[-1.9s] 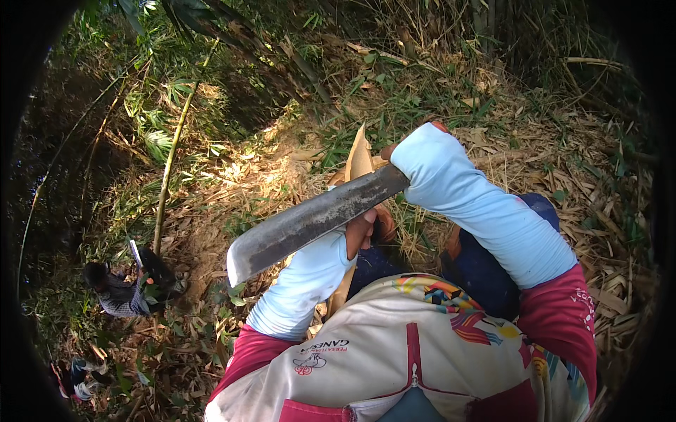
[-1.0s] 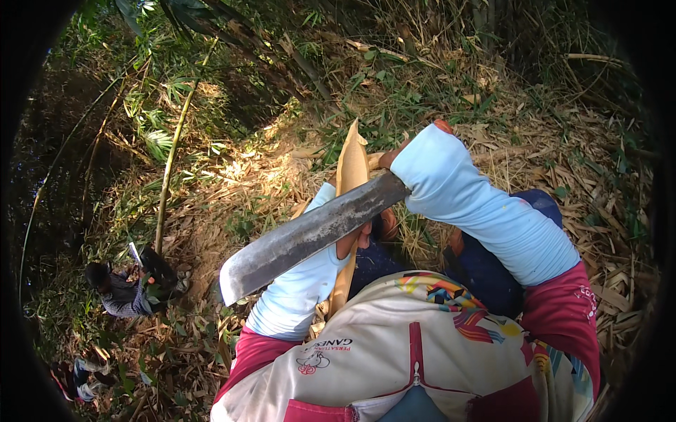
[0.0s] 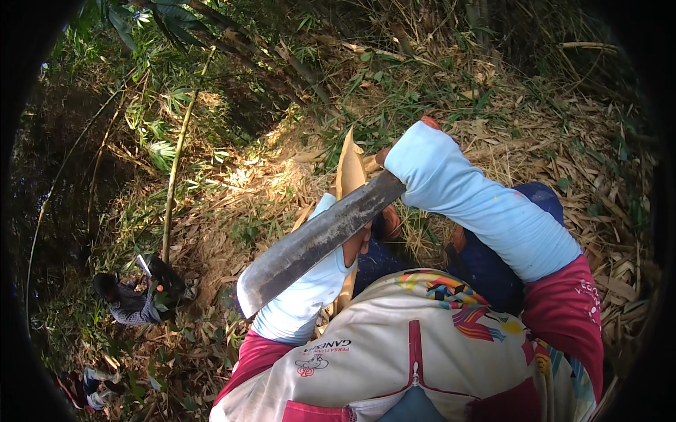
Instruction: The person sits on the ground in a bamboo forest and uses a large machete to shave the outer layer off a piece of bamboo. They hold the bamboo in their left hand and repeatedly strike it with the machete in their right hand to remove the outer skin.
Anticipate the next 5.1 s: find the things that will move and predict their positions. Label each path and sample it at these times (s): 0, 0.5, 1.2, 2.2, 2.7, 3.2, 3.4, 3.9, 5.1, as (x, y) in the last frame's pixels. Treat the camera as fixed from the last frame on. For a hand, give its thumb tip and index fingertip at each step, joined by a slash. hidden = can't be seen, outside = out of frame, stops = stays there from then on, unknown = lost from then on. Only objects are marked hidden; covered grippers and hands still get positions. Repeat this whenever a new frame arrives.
large steel machete: (324, 233) (330, 197) (335, 215) (327, 244) (316, 221) (310, 224) (308, 227) (307, 188) (301, 193)
pointed split bamboo piece: (350, 234) (341, 221) (355, 229) (334, 215) (348, 232) (355, 230) (359, 230) (349, 206) (353, 205)
left hand: (365, 211)/(362, 219) (359, 214)/(354, 198) (376, 224)/(364, 189) (341, 201)/(346, 182) (353, 202)/(365, 203) (370, 198)/(368, 215) (372, 193)/(370, 218) (366, 188)/(363, 194) (364, 195)/(356, 192)
right hand: (402, 181)/(385, 164) (413, 159)/(398, 145) (410, 167)/(395, 144) (406, 190)/(392, 177) (408, 181)/(383, 167) (403, 184)/(383, 175) (403, 190)/(393, 183) (399, 169)/(392, 162) (396, 179)/(389, 171)

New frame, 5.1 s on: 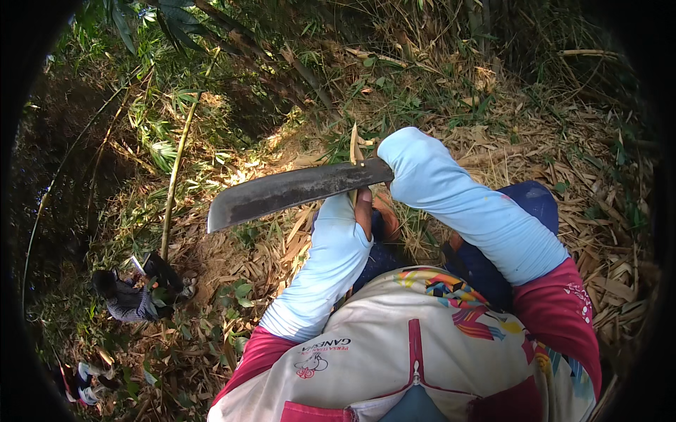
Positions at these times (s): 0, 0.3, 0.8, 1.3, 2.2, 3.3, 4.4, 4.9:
large steel machete: (304, 187) (322, 150) (294, 210) (292, 206) (302, 211) (305, 208) (307, 175) (305, 191)
pointed split bamboo piece: (354, 200) (354, 190) (346, 215) (349, 212) (342, 223) (348, 225) (359, 202) (360, 207)
left hand: (364, 190)/(357, 188) (364, 186)/(356, 181) (345, 190)/(344, 204) (364, 202)/(359, 197) (345, 188)/(349, 185) (360, 197)/(364, 210) (375, 200)/(366, 186) (372, 207)/(373, 192)
right hand: (396, 175)/(389, 168) (411, 157)/(403, 146) (386, 196)/(381, 185) (387, 193)/(387, 180) (399, 196)/(393, 182) (403, 196)/(385, 177) (415, 182)/(406, 174) (409, 182)/(395, 169)

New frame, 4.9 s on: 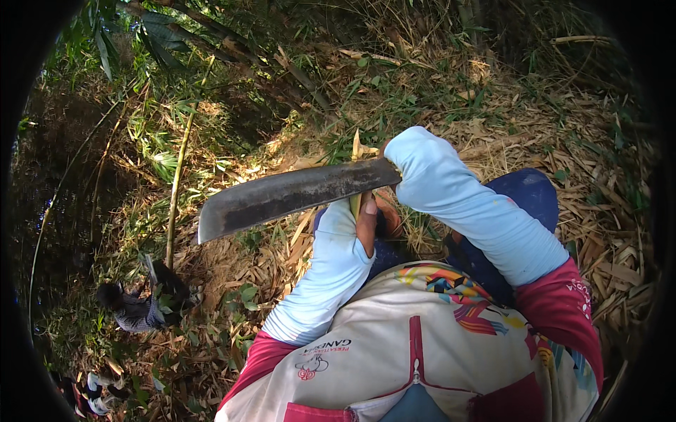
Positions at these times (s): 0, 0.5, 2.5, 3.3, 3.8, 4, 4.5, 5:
large steel machete: (302, 190) (327, 165) (326, 202) (336, 174) (431, 38) (493, 13) (341, 176) (339, 207)
pointed split bamboo piece: (357, 203) (350, 195) (362, 226) (356, 211) (345, 230) (346, 221) (366, 225) (374, 237)
left hand: (368, 202)/(369, 188) (362, 192)/(356, 189) (380, 203)/(385, 208) (368, 177)/(377, 183) (358, 197)/(369, 202) (366, 184)/(375, 187) (393, 193)/(399, 192) (403, 214)/(405, 212)
right hand: (404, 175)/(389, 163) (412, 157)/(400, 142) (422, 155)/(401, 139) (433, 155)/(415, 140) (482, 90)/(482, 78) (493, 79)/(496, 69) (443, 176)/(427, 157) (440, 189)/(434, 177)

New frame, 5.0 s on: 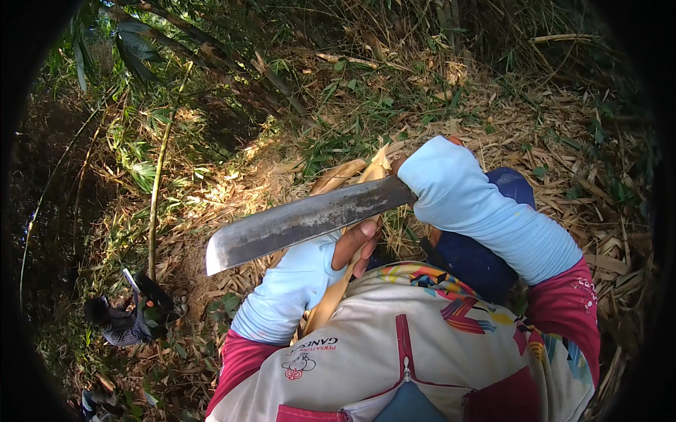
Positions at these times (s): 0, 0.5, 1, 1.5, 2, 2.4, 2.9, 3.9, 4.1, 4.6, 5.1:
large steel machete: (315, 216) (320, 205) (319, 223) (315, 217) (317, 199) (331, 203) (335, 263) (291, 211) (290, 191) (294, 212) (305, 230)
pointed split bamboo piece: (351, 245) (356, 236) (347, 245) (350, 240) (334, 239) (325, 240) (318, 246) (334, 244) (333, 245) (325, 243) (331, 254)
left hand: (378, 221)/(381, 219) (374, 230)/(376, 198) (372, 224)/(371, 230) (370, 232)/(370, 202) (350, 210)/(360, 222) (331, 210)/(354, 218) (313, 209)/(342, 197) (324, 214)/(351, 232) (324, 219)/(349, 225) (317, 213)/(345, 235) (317, 234)/(366, 227)
right hand: (416, 194)/(409, 183) (417, 176)/(403, 166) (417, 197)/(405, 184) (419, 191)/(404, 179) (411, 202)/(399, 184) (414, 217)/(398, 195) (410, 244)/(391, 224) (390, 221)/(373, 205) (393, 209)/(381, 193) (386, 218)/(374, 203) (403, 200)/(390, 189)

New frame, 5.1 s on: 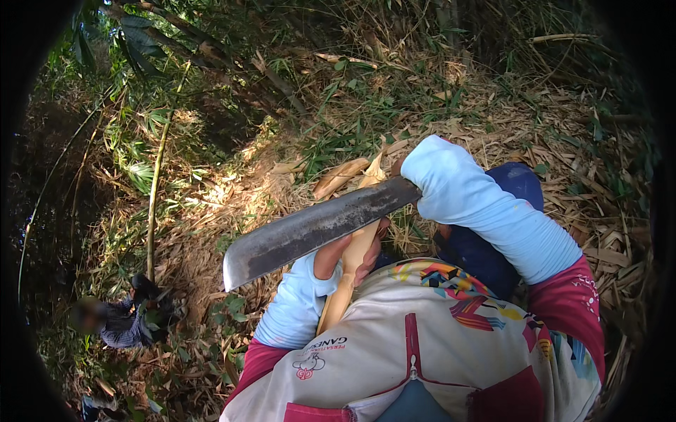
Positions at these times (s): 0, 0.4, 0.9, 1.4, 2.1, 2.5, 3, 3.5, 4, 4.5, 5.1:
large steel machete: (323, 225) (345, 196) (328, 211) (455, 35) (307, 210) (379, 70) (381, 73) (308, 256) (310, 290) (317, 294) (322, 285)
pointed split bamboo piece: (356, 248) (361, 246) (366, 245) (337, 248) (365, 242) (382, 264) (338, 263) (340, 275) (348, 270) (355, 243) (365, 232)
left hand: (344, 227)/(388, 221) (350, 219)/(390, 221) (355, 223)/(394, 221) (322, 227)/(369, 221) (361, 226)/(382, 223) (370, 265)/(379, 240) (313, 246)/(366, 225) (332, 257)/(366, 241) (336, 252)/(365, 239) (347, 255)/(371, 236) (361, 253)/(377, 224)
right hand: (423, 194)/(410, 182) (433, 178)/(423, 164) (427, 195)/(410, 173) (480, 95)/(479, 86) (410, 199)/(399, 185) (443, 129)/(438, 121) (432, 158)/(433, 130) (408, 223)/(391, 210) (411, 232)/(382, 218) (402, 229)/(388, 220) (421, 224)/(406, 212)

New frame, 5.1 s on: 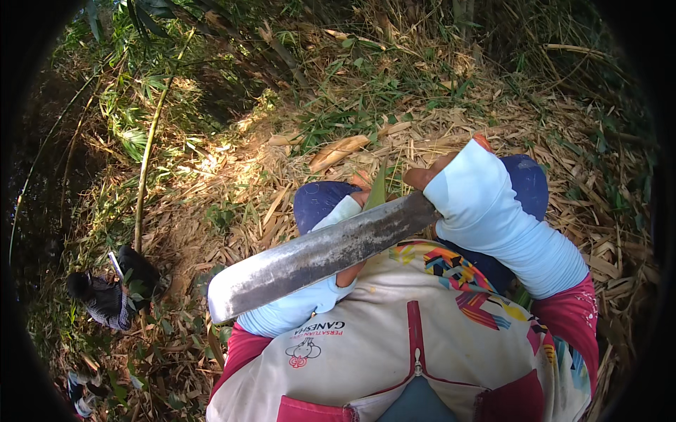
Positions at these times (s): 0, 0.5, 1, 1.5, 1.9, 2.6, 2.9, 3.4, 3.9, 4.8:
large steel machete: (323, 254) (324, 261) (324, 257) (321, 236) (314, 245) (323, 251) (321, 252) (321, 248) (318, 234) (322, 229)
pointed split bamboo piece: (374, 200) (380, 205) (381, 202) (378, 189) (375, 194) (383, 202) (384, 202) (381, 198) (379, 187) (384, 188)
left hand: (369, 222)/(386, 195) (399, 242)/(395, 187) (411, 255)/(400, 194) (401, 237)/(384, 190) (403, 246)/(392, 196) (415, 261)/(403, 194) (423, 257)/(399, 200) (415, 249)/(397, 201) (412, 237)/(388, 203) (411, 236)/(389, 212)
right hand: (433, 199)/(419, 184) (424, 202)/(415, 197) (427, 201)/(421, 200) (427, 193)/(423, 191) (421, 200)/(417, 196) (429, 212)/(425, 206) (431, 212)/(427, 206) (435, 212)/(428, 202) (427, 205)/(426, 199) (426, 201)/(422, 195)

